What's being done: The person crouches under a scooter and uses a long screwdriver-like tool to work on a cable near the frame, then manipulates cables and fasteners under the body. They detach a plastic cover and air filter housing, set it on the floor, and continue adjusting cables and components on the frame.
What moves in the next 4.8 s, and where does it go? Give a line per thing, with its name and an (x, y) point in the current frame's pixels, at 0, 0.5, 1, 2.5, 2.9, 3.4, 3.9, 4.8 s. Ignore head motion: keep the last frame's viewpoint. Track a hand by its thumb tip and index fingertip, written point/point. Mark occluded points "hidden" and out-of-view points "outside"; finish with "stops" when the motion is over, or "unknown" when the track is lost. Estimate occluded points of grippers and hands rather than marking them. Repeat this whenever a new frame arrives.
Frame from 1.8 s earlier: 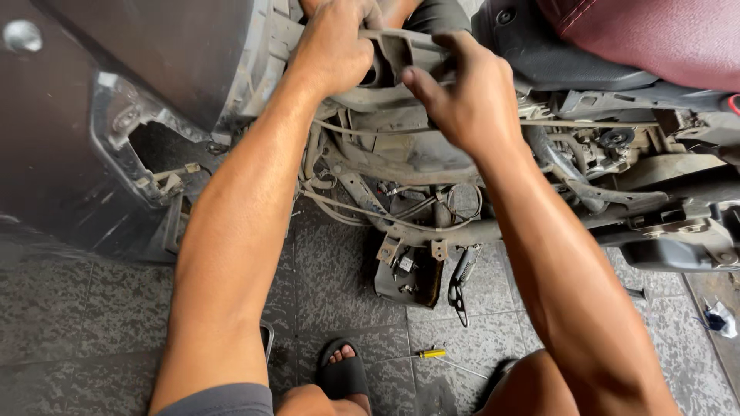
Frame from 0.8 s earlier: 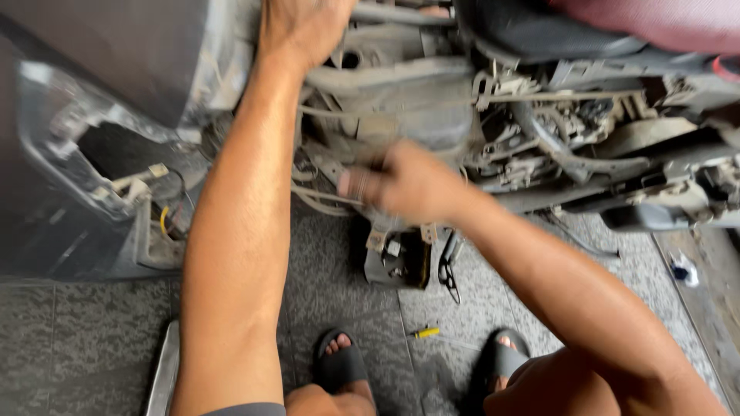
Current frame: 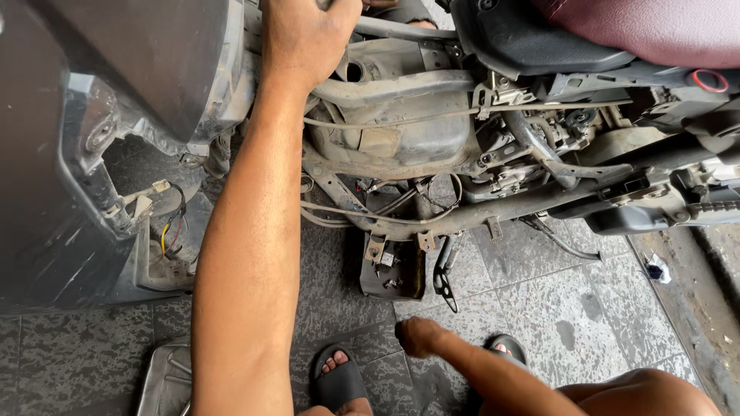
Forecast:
grey metal fuel tank: (391, 121) (391, 121) (387, 124) (386, 126) (381, 137) (384, 148) (397, 157) (402, 159)
dusty grey plastic filler cover: hidden outside outside (319, 30) stops
right hand: (396, 340)/(400, 337) (471, 157)/(460, 173) (457, 160)/(444, 171) (444, 163)/(430, 165) (448, 180)/(440, 178) (448, 200)/(438, 202) (462, 201)/(459, 196) (477, 208)/(476, 209)

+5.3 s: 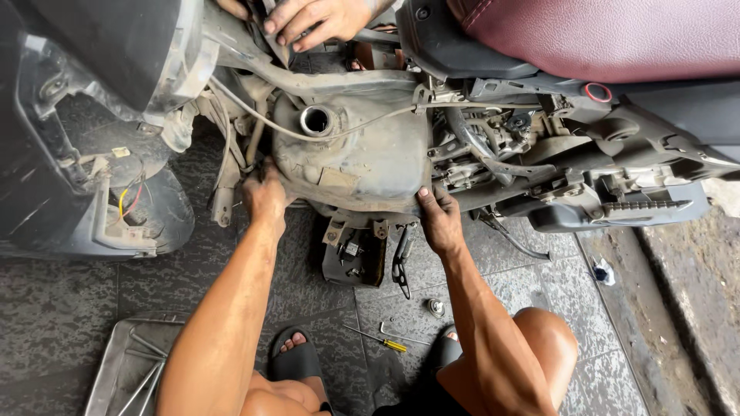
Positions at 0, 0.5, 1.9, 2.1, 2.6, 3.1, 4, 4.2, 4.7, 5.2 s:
grey metal fuel tank: (353, 156) (364, 154) (361, 153) (364, 152) (363, 143) (358, 150) (331, 168) (330, 170) (332, 174) (327, 177)
left hand: (270, 162)/(270, 177) (278, 174)/(288, 180) (274, 169)/(288, 191) (277, 170)/(289, 187) (284, 167)/(294, 194) (256, 164)/(211, 148) (249, 188)/(250, 207) (268, 195)/(275, 196) (268, 195)/(262, 189) (265, 193)/(261, 186)
right hand: (423, 190)/(411, 189) (434, 180)/(423, 175) (457, 166)/(440, 148) (457, 161)/(441, 143) (456, 139)/(440, 126) (322, 216)/(308, 230) (343, 233)/(339, 254) (354, 222)/(354, 243) (398, 147)/(401, 124) (398, 152)/(407, 124)

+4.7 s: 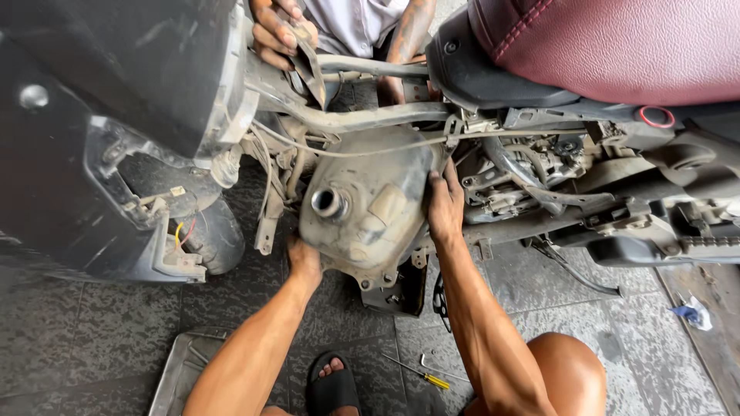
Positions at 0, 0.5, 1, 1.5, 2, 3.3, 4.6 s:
grey metal fuel tank: (370, 202) (364, 205) (341, 207) (366, 278) (471, 399) outside outside
left hand: (309, 222)/(305, 216) (306, 222)/(303, 214) (303, 229)/(308, 218) (287, 284)/(300, 281) (391, 343)/(376, 353) (465, 383)/(446, 373) (483, 412)/(470, 407)
right hand: (435, 175)/(439, 152) (434, 181)/(445, 152) (416, 198)/(435, 172) (448, 284)/(470, 257) outside outside (465, 352)/(454, 331)

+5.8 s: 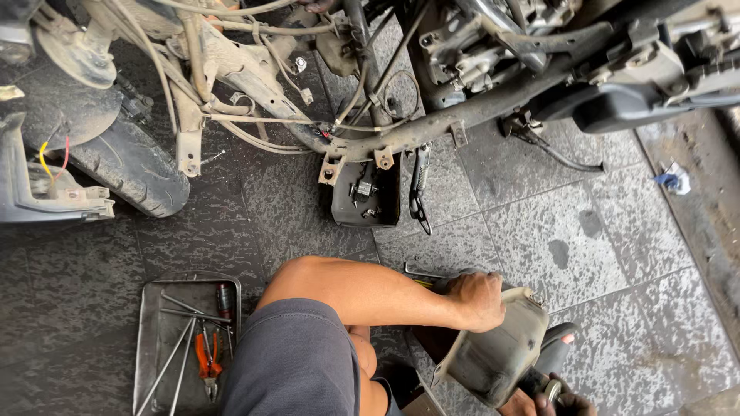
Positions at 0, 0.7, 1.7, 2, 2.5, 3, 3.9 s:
grey metal fuel tank: (491, 344) (488, 342) (486, 351) (487, 351) (491, 352) (489, 350) (521, 332)
round metal fuel cap: (553, 391) hidden (533, 411) (534, 410) (546, 408) (537, 411) hidden
left hand: (499, 305)/(490, 288) (511, 310)/(500, 294) (483, 314)/(469, 304) (483, 316)/(470, 304) (482, 309)/(474, 303) (483, 308)/(477, 303) (545, 282)/(537, 287)
right hand: (548, 383)/(567, 392) (580, 388)/(566, 408) (544, 411)/outside (544, 415)/outside outside/(553, 414) (548, 408)/(533, 415) (606, 334)/(588, 335)

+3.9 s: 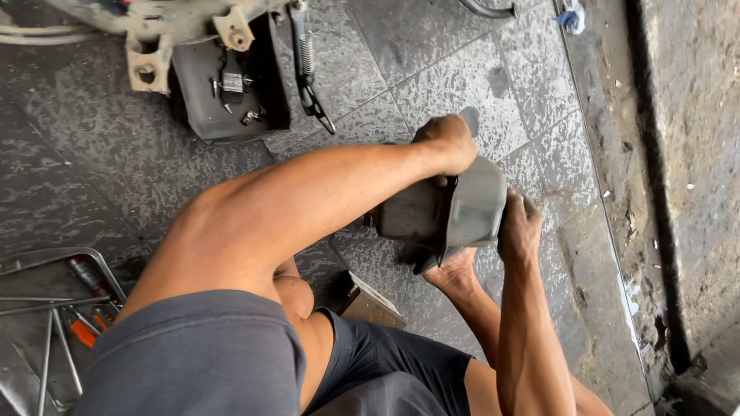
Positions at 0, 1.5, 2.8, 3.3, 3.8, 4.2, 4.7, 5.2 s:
grey metal fuel tank: (442, 208) (436, 192) (443, 197) (506, 123) (547, 81) (559, 68) stops
round metal fuel cap: hidden (516, 200) (492, 184) hidden hidden hidden (627, 102) (627, 102)
left hand: (462, 155)/(454, 161) (336, 173)/(340, 167) (430, 204)/(403, 208) (506, 112)/(487, 107) (569, 74)/(554, 71) (492, 110)/(471, 104) (235, 188)/(235, 198) (264, 179)/(261, 178)
right hand: (515, 192)/(499, 196) (553, 235)/(543, 236) (484, 171)/(481, 174) (562, 112)/(550, 123) (584, 95)/(558, 121) (605, 61)/(581, 87) (677, 68)/(647, 89) (680, 175)/(657, 178)

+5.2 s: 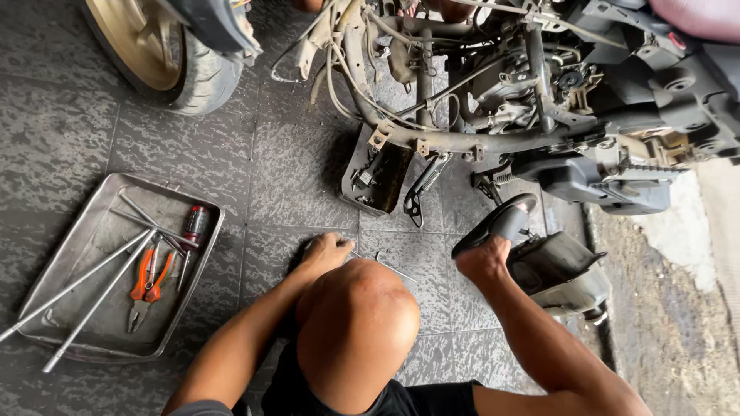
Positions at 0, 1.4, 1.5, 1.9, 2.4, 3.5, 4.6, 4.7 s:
dusty grey plastic filler cover: hidden outside outside (384, 46) (386, 37) (389, 42) (379, 55) (374, 55)
left hand: (352, 243)/(343, 245) (409, 71)/(409, 52) (414, 62)/(413, 33) (412, 71)/(407, 64) (415, 64)/(411, 48) (412, 63)/(407, 45) (414, 78)/(412, 54) (410, 80)/(409, 55)
right hand: (639, 381)/(622, 383) (543, 294)/(540, 290) (534, 290)/(534, 285) (516, 265)/(516, 252) (499, 271)/(496, 268) (523, 266)/(514, 271) (450, 170)/(443, 168) (442, 132)/(435, 129)

